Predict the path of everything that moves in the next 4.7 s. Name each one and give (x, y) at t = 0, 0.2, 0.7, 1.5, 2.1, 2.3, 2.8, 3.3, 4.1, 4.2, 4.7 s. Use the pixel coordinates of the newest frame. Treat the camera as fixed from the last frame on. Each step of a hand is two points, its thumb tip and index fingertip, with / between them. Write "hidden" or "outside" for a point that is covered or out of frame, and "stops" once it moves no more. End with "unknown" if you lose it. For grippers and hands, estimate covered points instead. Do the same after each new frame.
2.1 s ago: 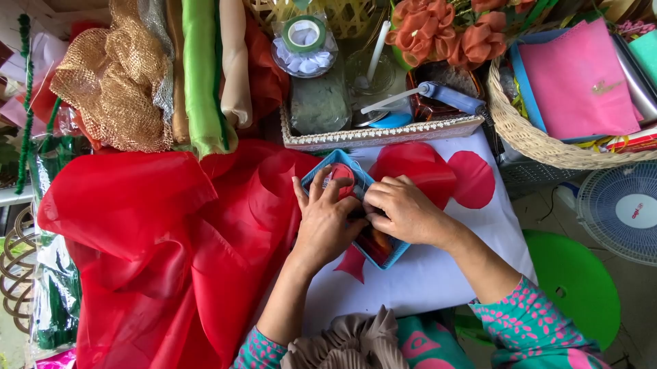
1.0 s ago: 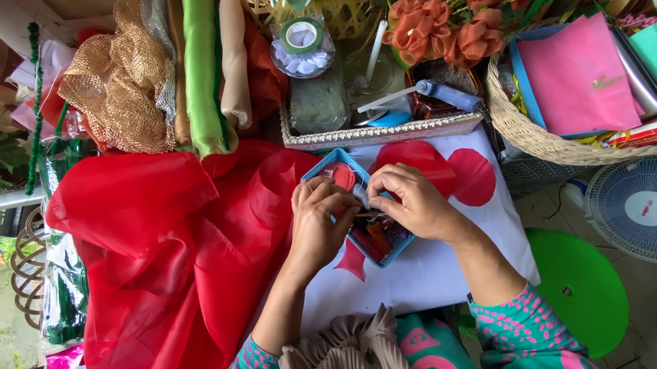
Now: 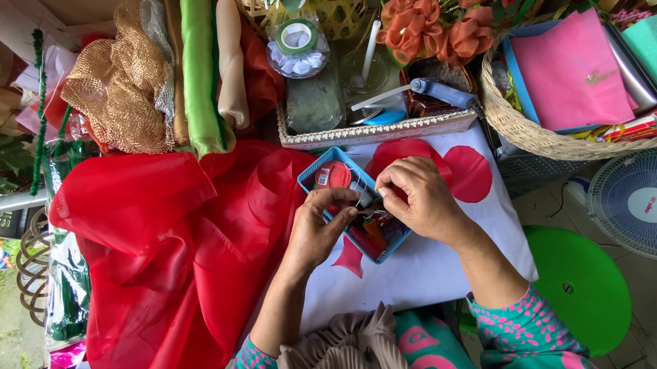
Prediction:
red thread spool: hidden (334, 207) (334, 207) (343, 196) (353, 191) (355, 190) (338, 179) (350, 165) (512, 79) (523, 83) (373, 197)
left hand: (357, 211)/(357, 196) (349, 212)/(350, 190) (308, 212)/(308, 207) (314, 214)/(317, 213) (350, 208)/(353, 206) (354, 204)/(359, 203) (319, 182)/(323, 180) (333, 173)/(337, 173) (330, 211)/(336, 208) (323, 212)/(328, 210) (280, 180)/(285, 178)
right hand: (381, 190)/(382, 190) (391, 179)/(391, 178) (386, 215)/(390, 213) (353, 204)/(349, 186) (353, 196)/(354, 190) (357, 181)/(359, 184) (383, 190)/(377, 176) (347, 173)/(341, 152) (502, 92)/(518, 61) (516, 93)/(531, 62) (379, 197)/(369, 185)

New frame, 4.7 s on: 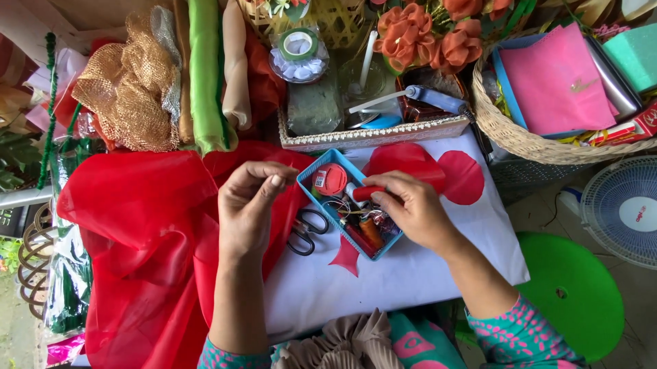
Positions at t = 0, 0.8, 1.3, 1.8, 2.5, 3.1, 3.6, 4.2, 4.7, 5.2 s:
red thread spool: (369, 193) (356, 212) (356, 212) (356, 212) (356, 212) (356, 212) (356, 212) (356, 212) (356, 212) hidden
left hand: (281, 174)/(285, 172) (340, 174)/(345, 173) (340, 210)/(344, 209) (313, 201)/(313, 197) (355, 208)/(352, 190) (356, 205)/(354, 187) (342, 198)/(345, 199) (342, 192)/(345, 203) (351, 203)/(354, 197) (363, 209)/(361, 206)
right hand: (374, 194)/(365, 182) (356, 167)/(340, 152) (352, 200)/(350, 200) (359, 181)/(358, 181) (358, 199)/(361, 203) (356, 198)/(359, 205) (348, 200)/(350, 201) (341, 199)/(337, 197) (359, 190)/(357, 192) (361, 193)/(357, 197)

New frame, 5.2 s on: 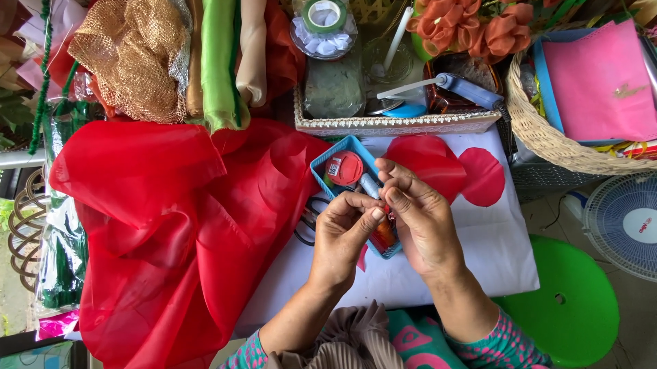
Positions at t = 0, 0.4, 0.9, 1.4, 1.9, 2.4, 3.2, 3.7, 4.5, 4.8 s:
right hand: (387, 191)/(381, 194) (387, 194)/(383, 204) (392, 194)/(391, 206) (391, 193)/(391, 207) (390, 194)/(387, 204) (392, 191)/(387, 199) (391, 192)/(385, 201) (390, 194)/(384, 200) (386, 194)/(379, 199) (385, 195)/(377, 200)

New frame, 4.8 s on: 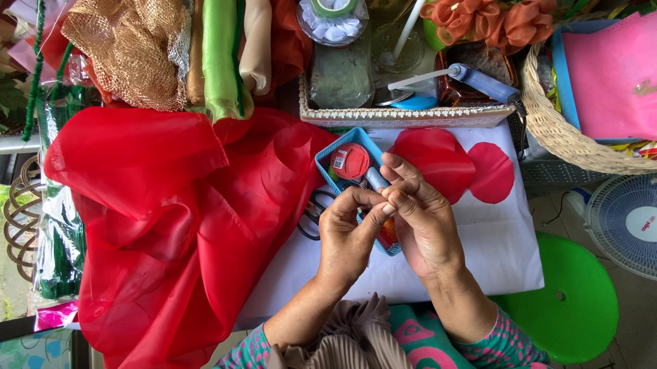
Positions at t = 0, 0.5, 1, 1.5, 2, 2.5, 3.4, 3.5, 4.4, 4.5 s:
black-handled scissors: (311, 213) (311, 213) (311, 213) (311, 213) (311, 213) (311, 213) (311, 213) (314, 215) (370, 259) (385, 266)
left hand: (398, 204)/(389, 200) (394, 206)/(386, 202) (392, 209)/(383, 204) (395, 212)/(386, 207) (380, 201)/(379, 195) (365, 191)/(367, 197) (309, 166)/(311, 173) (310, 165)/(312, 172) (297, 155)/(303, 156) (294, 153)/(300, 153)
right hand: (394, 192)/(385, 196) (390, 191)/(386, 195) (387, 193)/(382, 195) (390, 191)/(386, 193) (384, 198)/(378, 197) (373, 199)/(372, 198) (320, 234)/(320, 228) (316, 228)/(317, 214) (395, 299)/(396, 263) (414, 310)/(418, 272)

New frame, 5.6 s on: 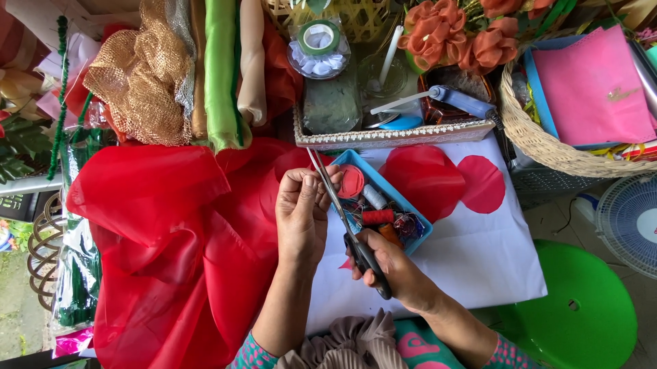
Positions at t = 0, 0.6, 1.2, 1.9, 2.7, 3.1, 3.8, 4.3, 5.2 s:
black-handled scissors: (349, 232) (338, 227) (344, 256) (331, 277) (345, 265) stops
left hand: (311, 178)/(315, 179) (309, 181)/(314, 182) (281, 166)/(286, 165) (317, 182)/(320, 185) (335, 187)/(341, 188) (336, 185)/(343, 188) (335, 186)/(342, 187) (329, 209)/(327, 194) (322, 213)/(324, 207)
right hand: (355, 271)/(346, 252) (341, 255)/(343, 253) (357, 281)/(352, 281) (350, 295)/(348, 263) (365, 202)/(361, 183) (358, 201)/(359, 190) (369, 194)/(367, 196) (365, 209)/(365, 210) (489, 363)/(481, 368)

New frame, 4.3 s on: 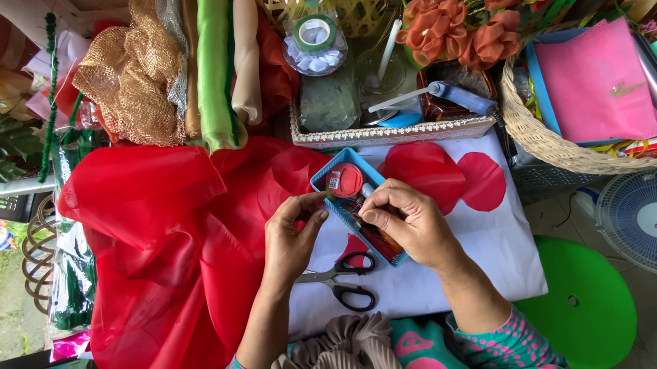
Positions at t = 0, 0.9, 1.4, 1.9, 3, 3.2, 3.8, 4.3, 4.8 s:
left hand: (326, 211)/(325, 196) (319, 216)/(321, 210) (333, 222)/(334, 217) (340, 252)/(341, 250) (365, 244)/(365, 241) (358, 239)/(359, 241) (361, 233)/(359, 242) (366, 234)/(366, 223) (380, 233)/(377, 233)
right hand: (363, 212)/(363, 213) outside unknown

